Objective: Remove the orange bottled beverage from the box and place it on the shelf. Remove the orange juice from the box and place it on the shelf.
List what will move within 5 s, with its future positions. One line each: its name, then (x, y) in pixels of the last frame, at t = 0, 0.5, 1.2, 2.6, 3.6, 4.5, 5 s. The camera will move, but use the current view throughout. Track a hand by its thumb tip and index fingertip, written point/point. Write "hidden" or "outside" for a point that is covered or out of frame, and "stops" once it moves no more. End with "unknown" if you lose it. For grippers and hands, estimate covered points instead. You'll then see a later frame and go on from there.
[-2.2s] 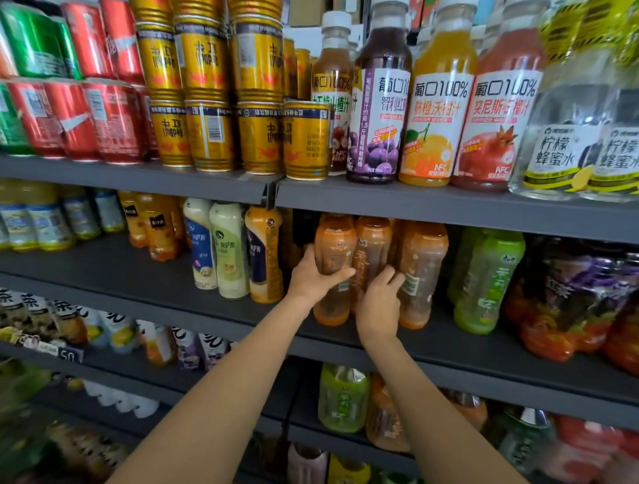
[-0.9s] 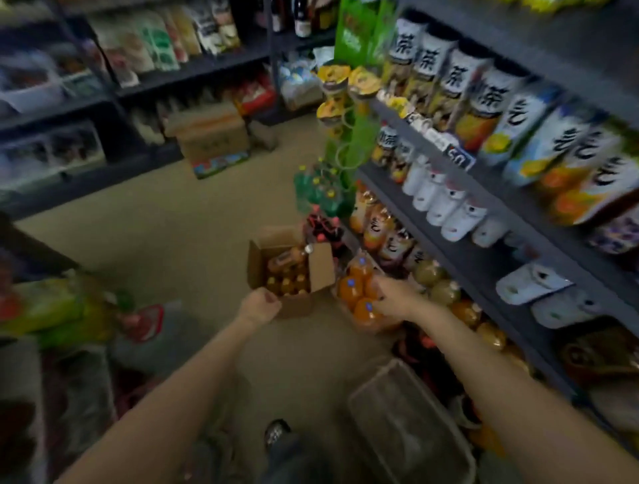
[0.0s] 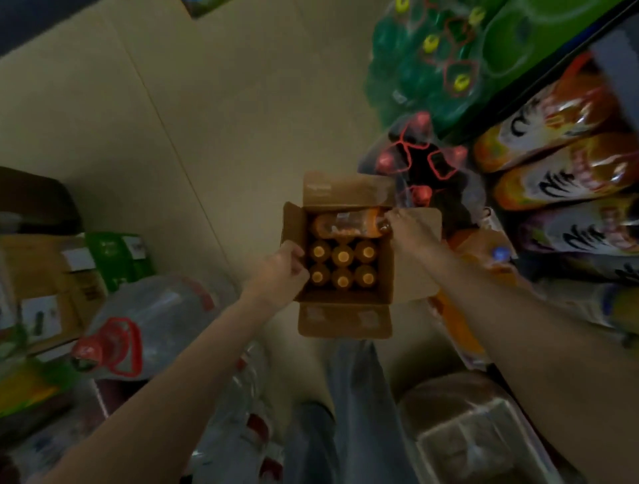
orange drink bottle with white cap: (349, 224) (341, 254) hidden hidden hidden hidden hidden
right hand: (392, 233)/(385, 219) (322, 238)/(326, 215) unknown

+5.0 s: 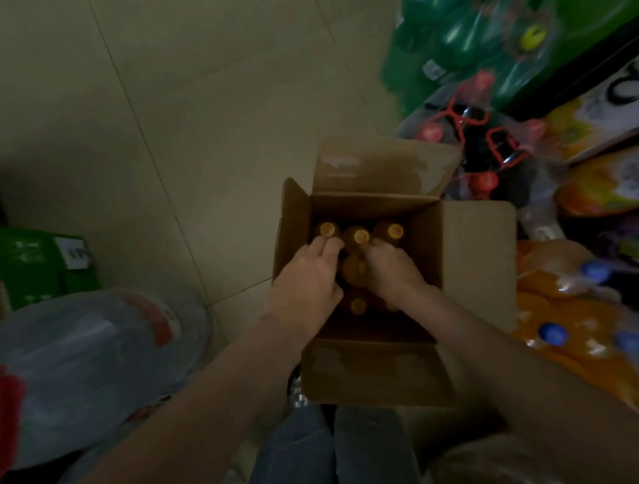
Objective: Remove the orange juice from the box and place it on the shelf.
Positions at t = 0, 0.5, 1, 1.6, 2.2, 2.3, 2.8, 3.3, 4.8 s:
orange juice bottle with yellow cap: (354, 269) (347, 185) (341, 196) hidden hidden hidden hidden hidden hidden
orange juice bottle with yellow cap: (399, 264) (399, 264) (383, 268) hidden hidden hidden hidden hidden hidden
left hand: (342, 273)/(348, 228) (391, 207)/(340, 179) (376, 227)/(331, 187) unknown
right hand: (359, 272)/(352, 248) (415, 197)/(410, 207) (383, 263)/(381, 245) unknown

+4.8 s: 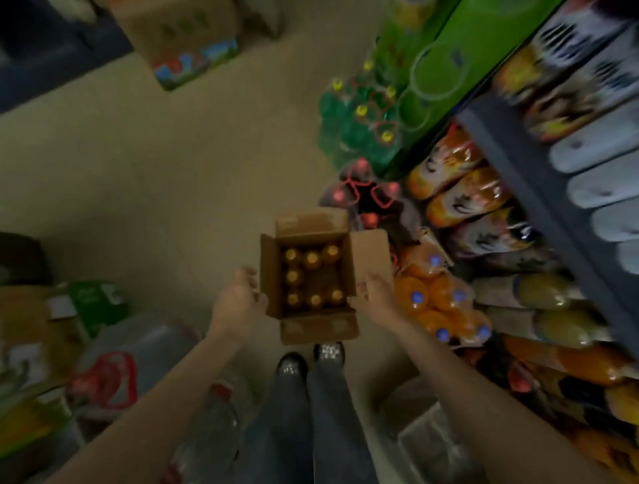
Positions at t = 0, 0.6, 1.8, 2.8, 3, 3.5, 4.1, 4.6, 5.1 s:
orange juice bottle with yellow cap: (316, 299) (310, 299) (295, 259) hidden hidden hidden hidden hidden hidden
left hand: (260, 295)/(253, 275) (287, 288)/(289, 271) (308, 270)/(288, 241) unknown
right hand: (347, 298)/(353, 289) (313, 299)/(311, 287) (336, 300)/(337, 277) unknown

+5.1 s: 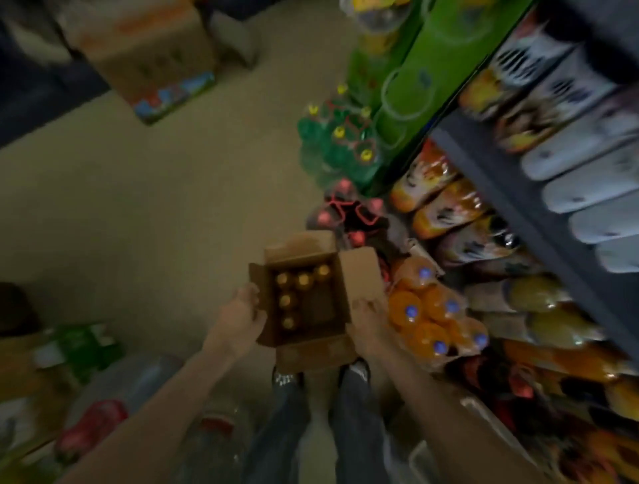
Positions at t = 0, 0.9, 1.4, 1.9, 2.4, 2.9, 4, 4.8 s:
orange juice bottle with yellow cap: (304, 281) (300, 298) (238, 274) (255, 276) hidden hidden hidden hidden
orange juice bottle with yellow cap: (287, 301) (287, 301) (287, 301) (304, 298) hidden hidden hidden hidden
left hand: (257, 311)/(256, 298) (306, 317)/(295, 281) (256, 280)/(233, 264) (272, 282)/(252, 260) unknown
right hand: (346, 323)/(350, 306) (302, 295)/(301, 285) (290, 307)/(286, 293) (302, 301)/(305, 283) unknown

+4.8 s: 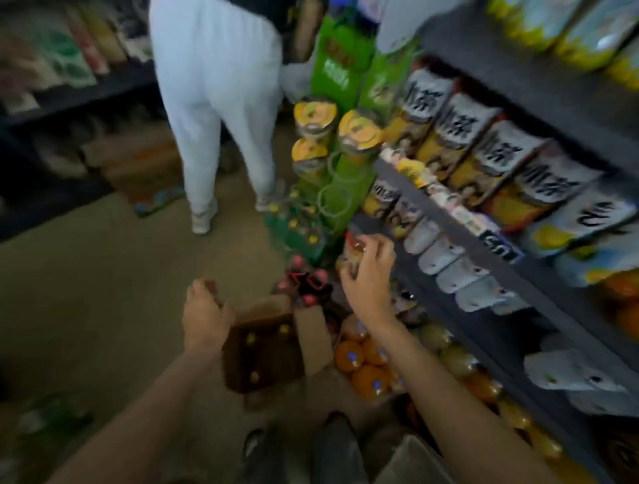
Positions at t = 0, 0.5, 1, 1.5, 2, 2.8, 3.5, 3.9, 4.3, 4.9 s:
orange juice bottle with yellow cap: (284, 331) (284, 331) (270, 349) (215, 339) (217, 334) (511, 176) outside outside outside outside
orange juice bottle with yellow cap: (251, 339) (251, 339) (251, 339) (251, 339) (250, 353) (615, 235) outside outside outside outside
left hand: (223, 302)/(212, 289) (240, 341)/(240, 327) (247, 356)/(245, 338) (229, 338)/(209, 329) (229, 337)/(210, 327) (543, 208)/(532, 132) outside outside outside outside
right hand: (346, 259)/(357, 239) (276, 342)/(275, 326) (268, 350)/(267, 338) (250, 339)/(248, 336) (252, 360)/(249, 347) outside unknown

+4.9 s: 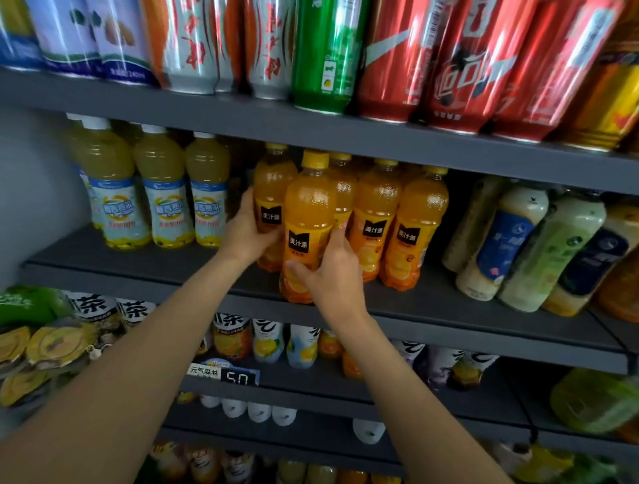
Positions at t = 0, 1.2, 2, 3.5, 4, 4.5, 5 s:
orange juice bottle with yellow cap: (273, 207) (284, 207) (291, 208) stops
orange juice bottle with yellow cap: (307, 228) (333, 214) stops
orange juice bottle with yellow cap: hidden hidden hidden outside (268, 350) (435, 252) (421, 234)
left hand: (288, 225)/(261, 183) (293, 252)/(271, 206) (212, 292)/(209, 270) outside (284, 385)/(268, 320) (376, 259)/(363, 229) (383, 257)/(360, 234)
right hand: (285, 259)/(324, 223) (395, 250)/(443, 226) (310, 272)/(318, 245) outside (286, 413)/(294, 357) (416, 285)/(441, 268) (397, 272)/(429, 256)

